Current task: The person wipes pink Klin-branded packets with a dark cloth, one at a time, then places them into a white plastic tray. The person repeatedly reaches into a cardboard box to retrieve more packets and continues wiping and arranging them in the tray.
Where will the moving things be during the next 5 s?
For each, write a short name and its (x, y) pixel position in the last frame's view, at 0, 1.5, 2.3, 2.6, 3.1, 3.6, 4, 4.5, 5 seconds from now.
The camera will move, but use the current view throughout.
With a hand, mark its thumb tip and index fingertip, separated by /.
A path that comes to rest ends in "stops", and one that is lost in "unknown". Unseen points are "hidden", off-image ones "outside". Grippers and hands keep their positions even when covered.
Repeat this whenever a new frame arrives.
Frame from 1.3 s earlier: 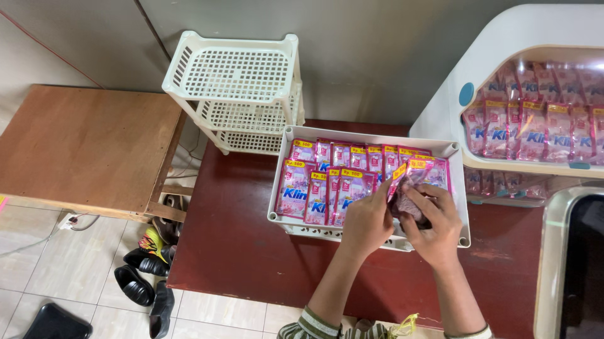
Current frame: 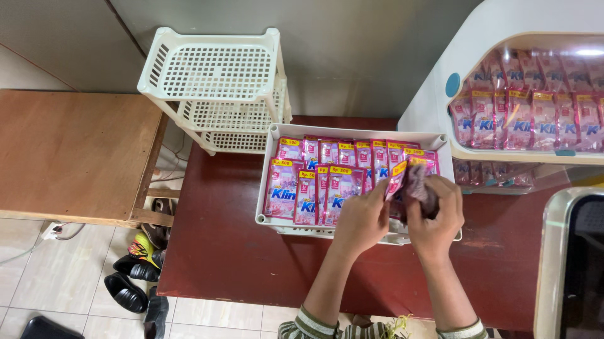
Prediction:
dark purple-grey cloth: (420, 193) (406, 200) (408, 201) (426, 190) (418, 187) (406, 186) (397, 185) (386, 185) (401, 181)
bunch of pink Klin packets: (402, 186) (398, 184) (404, 184) (406, 190) (400, 184) (427, 183) (403, 183) (394, 171) (393, 182)
left hand: (385, 203)/(388, 179) (385, 205)/(384, 184) (388, 206)/(388, 184) (392, 206)/(391, 185) (388, 208)/(389, 179) (416, 220)/(408, 179) (391, 190)/(388, 177) (376, 187)/(371, 161) (383, 200)/(383, 171)
right hand: (413, 196)/(427, 180) (407, 211)/(405, 187) (409, 211)/(407, 185) (418, 199)/(423, 171) (405, 192)/(427, 164) (437, 180)/(441, 169) (419, 177)/(432, 162) (397, 201)/(399, 182) (402, 193)/(399, 176)

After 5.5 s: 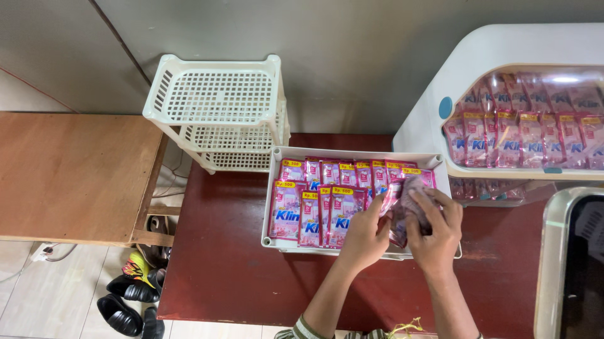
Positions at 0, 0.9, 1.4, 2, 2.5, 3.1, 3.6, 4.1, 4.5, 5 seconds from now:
dark purple-grey cloth: (415, 201) (399, 213) (413, 202) (402, 215) (405, 214) (411, 205) (400, 213) (407, 209) (408, 211) (427, 237)
bunch of pink Klin packets: (397, 202) (403, 195) (394, 201) (403, 196) (400, 197) (396, 200) (403, 195) (401, 197) (403, 197) (430, 201)
left hand: (391, 216)/(390, 194) (387, 210)/(385, 184) (385, 211)/(382, 189) (388, 215)/(382, 190) (389, 213)/(384, 190) (388, 216)/(383, 194) (390, 212)/(382, 187) (390, 216)/(386, 191) (392, 217)/(388, 190) (430, 251)/(432, 204)
right hand: (411, 216)/(410, 195) (402, 228)/(396, 208) (408, 217)/(409, 193) (408, 231)/(404, 207) (411, 231)/(404, 206) (412, 225)/(410, 204) (404, 231)/(397, 213) (410, 226)/(402, 207) (410, 223)/(401, 203) (427, 205)/(428, 193)

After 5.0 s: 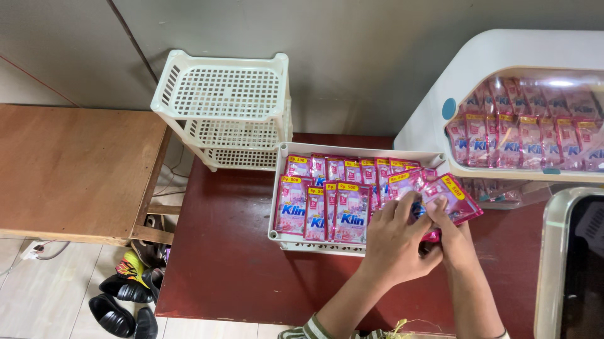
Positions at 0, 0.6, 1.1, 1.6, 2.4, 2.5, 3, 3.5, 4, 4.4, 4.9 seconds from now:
dark purple-grey cloth: (429, 237) (424, 233) (426, 225) (425, 187) (408, 198) (404, 199) (401, 200) (443, 204) (496, 268) outside outside
bunch of pink Klin packets: (434, 201) (405, 199) (390, 209) (383, 218) (383, 220) (381, 220) (380, 220) (384, 205) stops
left hand: (434, 249)/(437, 203) (386, 202)/(374, 169) (373, 203)/(367, 161) (367, 221)/(366, 179) (361, 210)/(359, 185) (362, 208)/(358, 185) (369, 207)/(358, 182) (377, 209)/(355, 174) (454, 255)/(454, 211) outside/(590, 301) outside
right hand: (431, 206)/(431, 194) (413, 197)/(424, 183) (416, 199)/(417, 189) (400, 199)/(410, 185) (387, 215)/(395, 198) (380, 221)/(385, 200) (384, 217)/(386, 197) (420, 204)/(435, 190) (494, 260)/(545, 258) (592, 335)/outside outside

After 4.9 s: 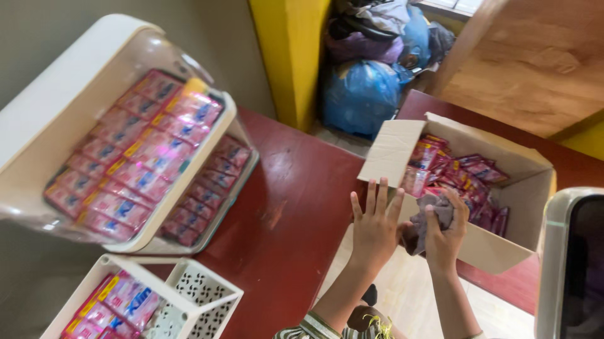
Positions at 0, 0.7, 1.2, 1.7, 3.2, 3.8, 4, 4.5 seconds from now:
dark purple-grey cloth: (429, 221) (431, 249) (444, 253) (443, 244) (473, 278) (428, 250) (379, 249) (212, 310)
bunch of pink Klin packets: hidden (431, 226) (431, 226) (431, 226) (456, 238) (416, 217) (348, 235) (149, 330)
left hand: (411, 223)/(400, 190) (412, 233)/(402, 203) (412, 209)/(418, 193) (412, 209)/(413, 191) (449, 231)/(446, 224) (413, 225)/(416, 209) (350, 232)/(353, 218) (175, 319)/(175, 306)
right hand: (431, 210)/(444, 194) (440, 235)/(440, 221) (442, 236)/(442, 225) (436, 235)/(436, 225) (457, 240)/(453, 233) (423, 212)/(419, 209) (375, 218)/(380, 210) (208, 313)/(207, 281)

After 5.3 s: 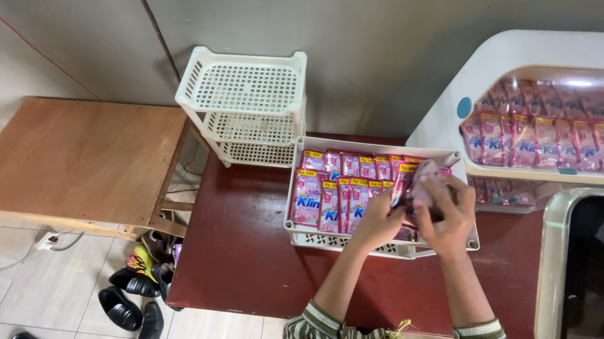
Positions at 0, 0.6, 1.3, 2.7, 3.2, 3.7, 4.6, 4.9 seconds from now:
dark purple-grey cloth: (429, 190) (433, 189) (426, 192) (434, 192) (415, 201) (431, 190) (414, 204) (416, 202)
right hand: (417, 198)/(423, 180) (420, 198)/(434, 181) (417, 204)/(431, 181) (424, 204)/(437, 183) (415, 213)/(421, 187) (423, 202)/(434, 180) (413, 215)/(419, 190) (415, 211)/(424, 187)

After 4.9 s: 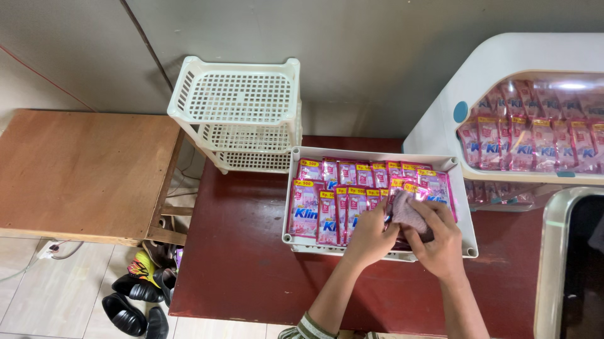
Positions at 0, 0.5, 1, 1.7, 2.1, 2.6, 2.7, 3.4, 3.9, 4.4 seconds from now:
dark purple-grey cloth: (410, 213) (416, 206) (421, 200) (423, 223) (423, 236) (411, 202) (424, 200) (420, 200) (413, 204) (414, 204)
bunch of pink Klin packets: (403, 202) (400, 204) (399, 203) (425, 206) (407, 202) (402, 198) (403, 203) (399, 206) (401, 199) (403, 199)
left hand: (398, 219)/(397, 205) (398, 221)/(396, 208) (398, 217)/(396, 200) (406, 207)/(385, 176) (399, 205)/(396, 190) (398, 208)/(393, 192) (401, 212)/(395, 198) stops
right hand: (409, 221)/(417, 197) (414, 217)/(421, 194) (418, 210)/(426, 186) (433, 202)/(433, 186) (421, 202)/(434, 182) (414, 212)/(418, 196) (421, 209)/(428, 190) (420, 214)/(422, 192) (415, 216)/(415, 196) (415, 217)/(417, 198)

